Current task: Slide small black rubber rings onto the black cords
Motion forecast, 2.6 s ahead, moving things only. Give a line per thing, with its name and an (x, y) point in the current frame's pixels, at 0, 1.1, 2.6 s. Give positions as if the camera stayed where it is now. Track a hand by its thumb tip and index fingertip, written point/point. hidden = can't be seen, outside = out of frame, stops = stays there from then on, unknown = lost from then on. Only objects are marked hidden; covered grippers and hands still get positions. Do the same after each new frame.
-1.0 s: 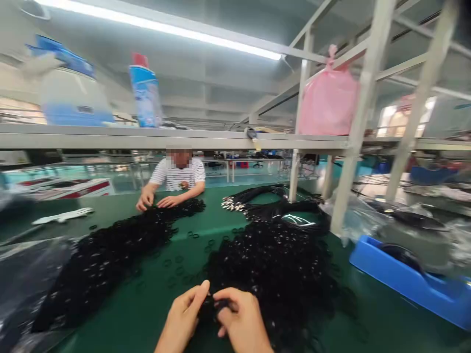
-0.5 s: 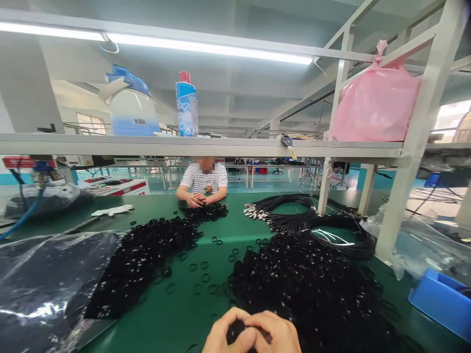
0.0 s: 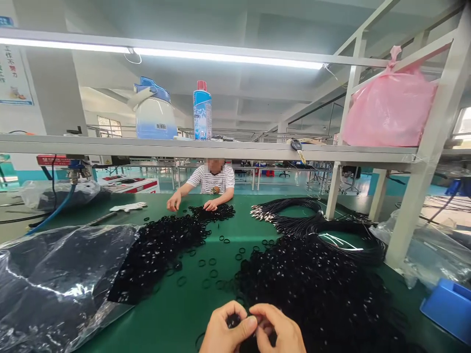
small black rubber ring bunch: (243, 320) (256, 318) (254, 313)
left hand: (257, 312)/(246, 325) (259, 306)/(258, 314) (257, 302)/(254, 319)
right hand: (258, 325)/(247, 321) (267, 314)/(256, 306) (257, 313)/(255, 318)

